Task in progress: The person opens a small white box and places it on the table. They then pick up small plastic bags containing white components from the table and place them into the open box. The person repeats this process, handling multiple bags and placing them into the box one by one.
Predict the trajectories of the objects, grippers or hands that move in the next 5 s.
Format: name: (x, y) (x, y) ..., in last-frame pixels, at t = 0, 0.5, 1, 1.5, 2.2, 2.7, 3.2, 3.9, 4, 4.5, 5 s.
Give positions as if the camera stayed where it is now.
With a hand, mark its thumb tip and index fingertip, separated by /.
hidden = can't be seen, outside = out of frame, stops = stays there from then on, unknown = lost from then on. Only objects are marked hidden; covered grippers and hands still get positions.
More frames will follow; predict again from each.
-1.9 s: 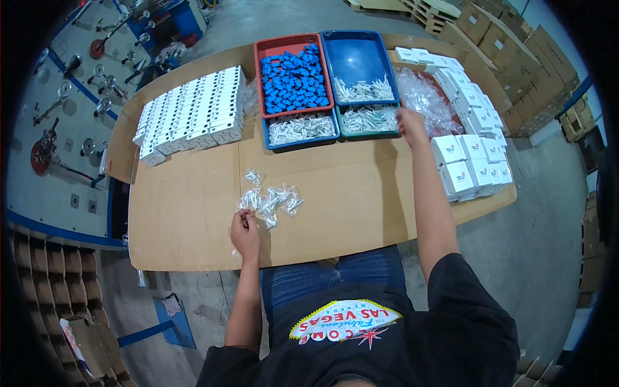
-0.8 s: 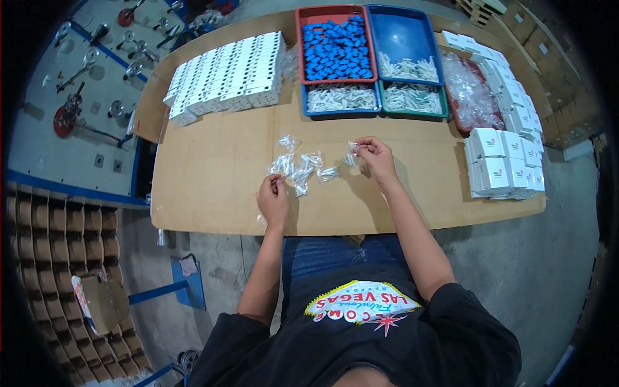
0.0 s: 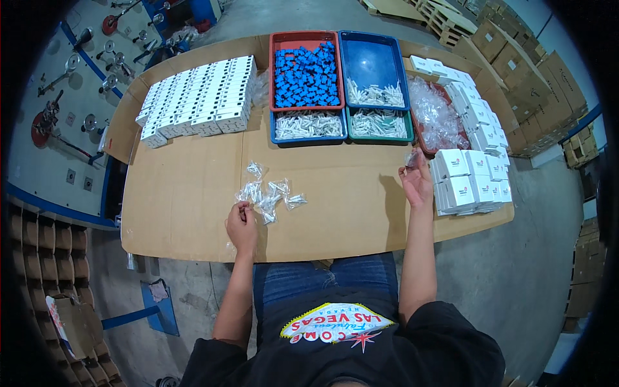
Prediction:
small clear bag of white parts: (412, 160) (397, 142) (391, 123) (390, 120) (383, 116) (390, 109) (455, 96) hidden hidden hidden hidden
small clear bag of white parts: (296, 200) (296, 200) (296, 200) (296, 200) (296, 200) (296, 200) (296, 200) (301, 202) (311, 205) (350, 194) (356, 187)
right hand: (422, 158)/(418, 149) (396, 130)/(395, 132) (380, 120)/(385, 120) (387, 118)/(389, 116) (384, 115)/(386, 113) (383, 115)/(387, 107) (444, 100)/(445, 100) (301, 204)/(300, 195) (312, 202)/(310, 196) (354, 184)/(347, 178) (364, 179)/(356, 175)

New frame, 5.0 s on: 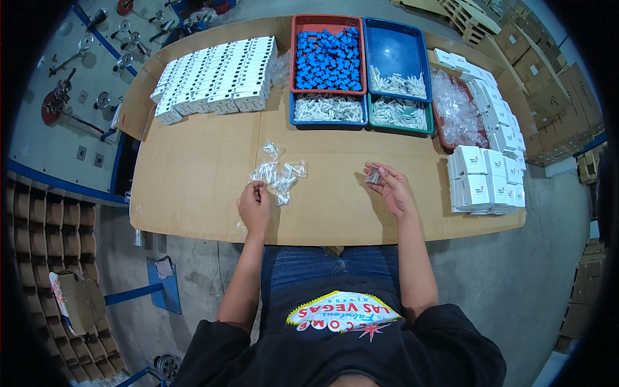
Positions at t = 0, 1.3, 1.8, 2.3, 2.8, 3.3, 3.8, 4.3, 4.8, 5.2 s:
small clear bag of white parts: (373, 175) (347, 99) (333, 143) (356, 112) (487, 97) hidden hidden hidden hidden hidden
small clear bag of white parts: (295, 169) (295, 169) (295, 169) (295, 169) (295, 169) (292, 170) (330, 154) (368, 162) (402, 147) (409, 117)
right hand: (382, 167)/(373, 163) (338, 96)/(344, 97) (333, 140)/(344, 139) (350, 112)/(353, 114) (470, 96)/(480, 97) (305, 173)/(311, 174) (342, 147)/(340, 145) (378, 154)/(369, 148) (406, 130)/(403, 135) (401, 114)/(402, 113)

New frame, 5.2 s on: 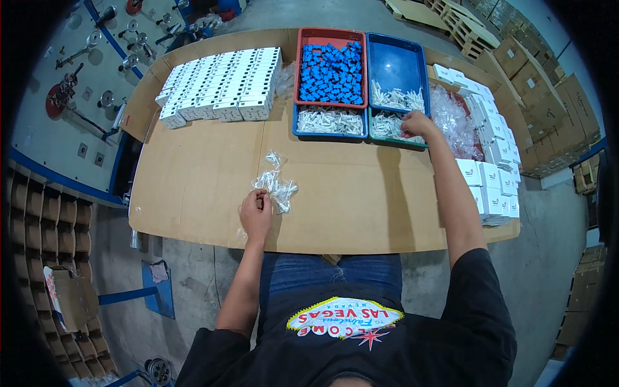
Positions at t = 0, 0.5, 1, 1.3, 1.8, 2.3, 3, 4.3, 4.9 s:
small clear bag of white parts: (406, 131) (404, 119) (445, 118) hidden hidden hidden hidden hidden hidden
small clear bag of white parts: (287, 189) (287, 189) (287, 189) (287, 189) (322, 181) (406, 146) (399, 92) hidden hidden
small clear bag of white parts: hidden hidden hidden hidden (283, 189) (283, 189) (283, 189) (283, 189) (330, 183)
right hand: (398, 127)/(399, 127) (401, 114)/(407, 119) (437, 115)/(437, 111) (308, 186)/(301, 178) (322, 176)/(319, 177) (408, 135)/(404, 137) (392, 88)/(398, 88) (301, 179)/(301, 172) (334, 178)/(329, 173)

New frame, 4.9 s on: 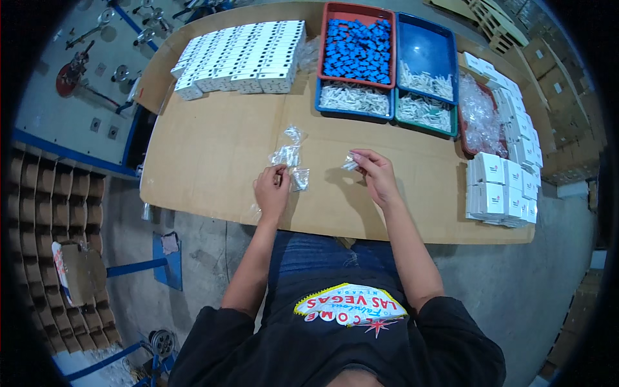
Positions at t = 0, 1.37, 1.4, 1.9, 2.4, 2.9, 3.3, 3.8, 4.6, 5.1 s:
small clear bag of white parts: (351, 163) (380, 91) (377, 91) (469, 100) hidden hidden hidden hidden hidden hidden
small clear bag of white parts: (301, 179) (301, 179) (301, 179) (301, 179) (299, 180) (319, 185) (336, 188) (386, 169) (434, 108) (437, 102)
left hand: (285, 173)/(284, 169) (285, 172)/(284, 169) (285, 173)/(283, 169) (290, 175)/(284, 166) (297, 180)/(293, 168) (310, 185)/(308, 177) (328, 186)/(326, 178) (312, 185)/(303, 170) (319, 187)/(311, 175) (317, 187)/(310, 176)
right hand: (356, 157)/(351, 152) (378, 93)/(384, 93) (377, 91)/(383, 91) (471, 97)/(466, 101) (352, 164)/(349, 160) (326, 173)/(319, 171) (340, 179)/(331, 178) (387, 164)/(386, 162) (432, 103)/(438, 107) (442, 95)/(440, 100)

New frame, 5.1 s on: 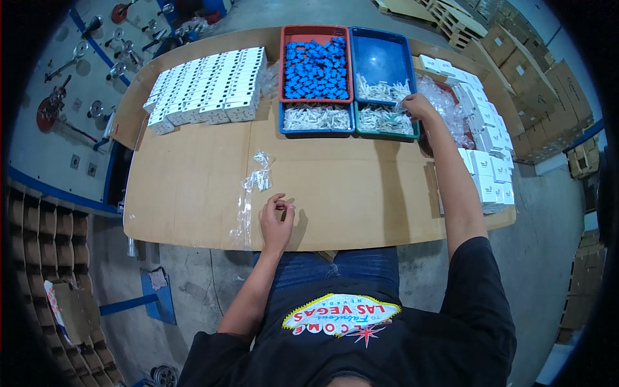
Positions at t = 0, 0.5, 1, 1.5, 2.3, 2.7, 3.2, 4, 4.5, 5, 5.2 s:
small clear bag of white parts: (262, 158) (262, 158) (262, 158) (317, 146) (419, 120) (392, 91) (385, 84) (393, 90) (391, 66) hidden hidden
left hand: (292, 207)/(284, 196) (291, 207)/(285, 198) (292, 206)/(288, 198) (293, 207)/(288, 199) (293, 208)/(288, 200) (293, 208)/(289, 200) (295, 209)/(291, 201) (295, 208)/(291, 201) (293, 209)/(290, 201) (289, 206)/(285, 200) (271, 203)/(266, 198)
right hand: (404, 102)/(403, 106) (428, 102)/(429, 99) (271, 159)/(280, 157) (329, 141)/(327, 141) (429, 115)/(423, 111) (391, 78)/(392, 87) (381, 84)/(392, 82) (393, 86)/(397, 84) (392, 66)/(393, 64) (442, 102)/(439, 103) (404, 124)/(399, 122)

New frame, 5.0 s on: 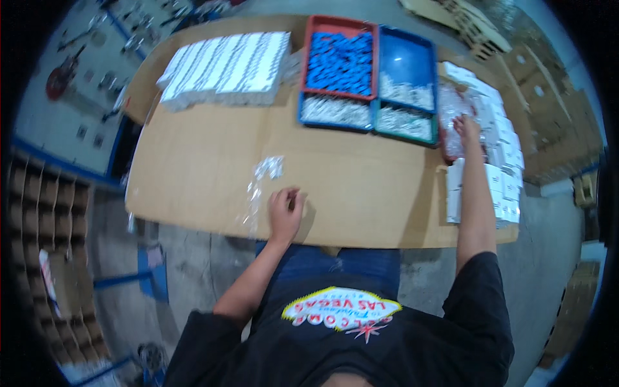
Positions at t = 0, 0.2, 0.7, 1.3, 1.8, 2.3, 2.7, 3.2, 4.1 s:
small clear bag of white parts: (275, 166) (275, 166) (272, 168) (369, 181) (405, 177) (414, 139) (413, 118) (412, 111) hidden
small clear bag of white parts: (261, 169) (261, 169) (257, 167) (261, 173) (305, 190) (306, 194) (306, 193) (307, 194) (311, 191)
left hand: (298, 197)/(295, 191) (280, 193)/(276, 187) (262, 167)/(256, 160) (262, 171)/(259, 167) (301, 185)/(303, 183) (306, 189)/(304, 185) (307, 189)/(303, 186) (309, 190)/(306, 188) (310, 195)/(313, 186)
right hand: (459, 113)/(456, 113) (420, 129)/(416, 127) (277, 156)/(285, 159) (376, 174)/(370, 169) (407, 170)/(404, 167) (406, 125)/(408, 132) (406, 118)/(406, 114) (413, 109)/(408, 110) (379, 176)/(376, 164)

